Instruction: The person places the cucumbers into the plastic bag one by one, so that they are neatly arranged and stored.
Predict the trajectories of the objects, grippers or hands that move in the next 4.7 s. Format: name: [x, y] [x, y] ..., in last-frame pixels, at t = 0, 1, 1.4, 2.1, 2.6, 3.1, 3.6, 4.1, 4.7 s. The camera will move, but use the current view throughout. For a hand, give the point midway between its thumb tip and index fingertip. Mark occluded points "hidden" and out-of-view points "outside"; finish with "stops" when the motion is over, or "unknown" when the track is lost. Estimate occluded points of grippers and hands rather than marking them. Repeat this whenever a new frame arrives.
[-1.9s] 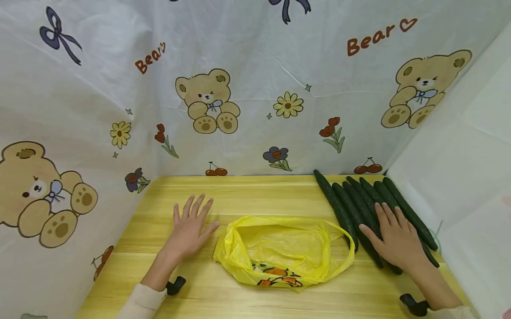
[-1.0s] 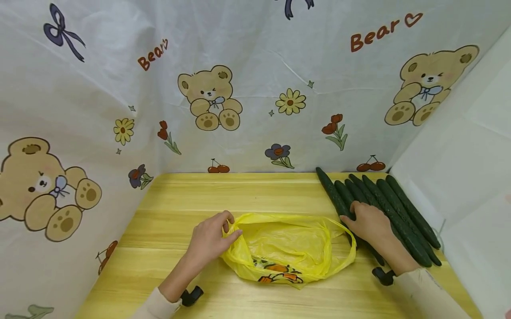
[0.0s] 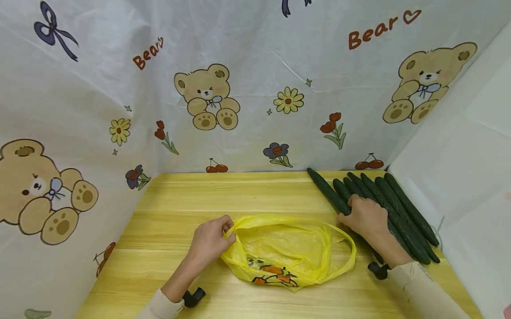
dark green cucumber: [335, 200] [345, 191] [347, 192] [345, 199] [337, 207] [325, 218] [307, 226] [278, 220] [264, 221]
left hand: [237, 234] [235, 229] [232, 228] [233, 221] [233, 221] [232, 220] [234, 220] stops
right hand: [350, 212] [368, 201] [372, 203] [373, 211] [368, 217] [356, 227] [336, 232] [305, 224] [286, 224]

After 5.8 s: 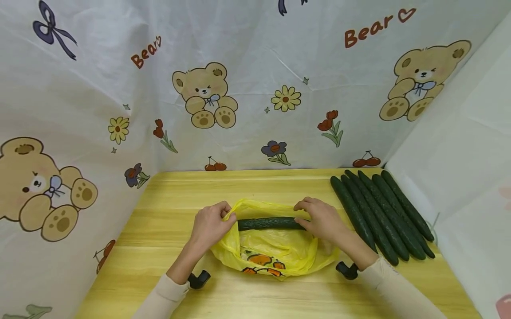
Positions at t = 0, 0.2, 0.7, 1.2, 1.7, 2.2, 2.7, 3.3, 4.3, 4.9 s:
dark green cucumber: [408, 206] [408, 206] [408, 206] [408, 206] [408, 206] [406, 202] [407, 199] [412, 196] [412, 195] [389, 193]
right hand: [299, 217] [307, 217] [349, 211] [401, 206] [423, 211] [422, 213] [427, 207] [433, 203] [433, 204] [415, 202]

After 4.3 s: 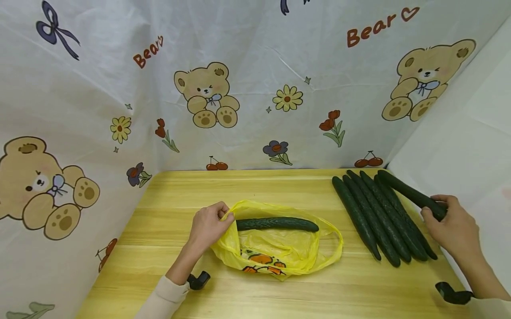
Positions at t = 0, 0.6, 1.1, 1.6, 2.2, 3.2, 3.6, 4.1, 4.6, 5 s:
dark green cucumber: [414, 196] [393, 195] [370, 197] [346, 207] [318, 220] [262, 224] [251, 226] [256, 231] [259, 234] [262, 235]
right hand: [436, 205] [418, 203] [395, 205] [370, 214] [341, 223] [283, 223] [270, 227] [278, 232] [282, 228] [293, 225]

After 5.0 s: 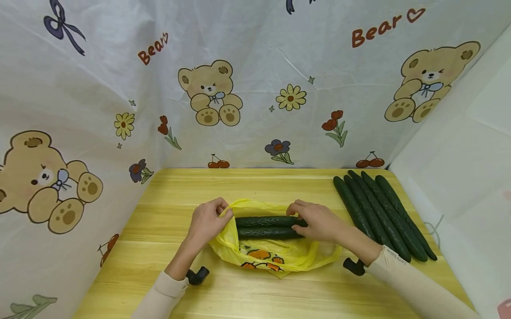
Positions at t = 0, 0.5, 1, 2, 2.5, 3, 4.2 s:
dark green cucumber: [405, 215] [405, 215] [405, 215] [408, 211] [412, 205] [412, 205] [406, 199]
left hand: [232, 212] [234, 214] [236, 217] [235, 233] [235, 228] [243, 234] [240, 232]
right hand: [294, 224] [339, 217] [399, 217] [423, 226] [431, 219] [431, 219] [427, 214]

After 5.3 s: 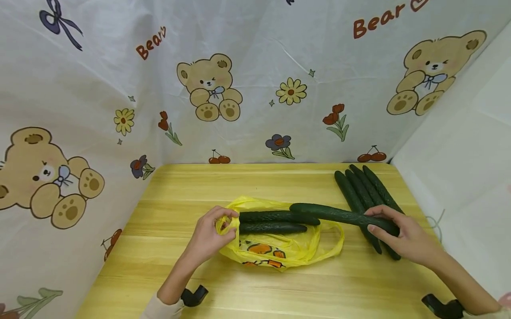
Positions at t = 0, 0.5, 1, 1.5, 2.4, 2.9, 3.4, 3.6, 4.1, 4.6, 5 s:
dark green cucumber: [345, 216] [311, 224] [273, 229] [255, 228] [259, 237] [263, 239] stops
long dark green cucumber: [389, 199] [389, 199] [389, 199] [389, 199] [389, 199] [389, 199] [389, 199] [389, 199] [389, 199] [395, 208] [396, 206]
right hand: [370, 223] [335, 226] [296, 229] [272, 227] [279, 237] [285, 237] [319, 225] [345, 217] [405, 215] [413, 221] [418, 220]

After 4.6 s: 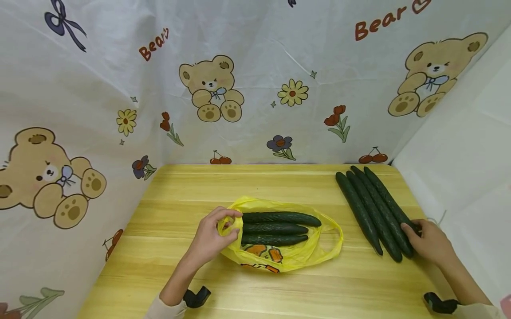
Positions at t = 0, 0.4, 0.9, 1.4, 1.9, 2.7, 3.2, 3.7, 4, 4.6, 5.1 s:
long dark green cucumber: [397, 209] [398, 207] [402, 204] [403, 198] [401, 195] [389, 200] [370, 212] [334, 221] [303, 216] [270, 214] [255, 217]
right hand: [414, 223] [420, 222] [422, 218] [423, 213] [423, 211] [416, 214] [402, 223] [365, 226] [340, 219] [299, 214] [280, 216]

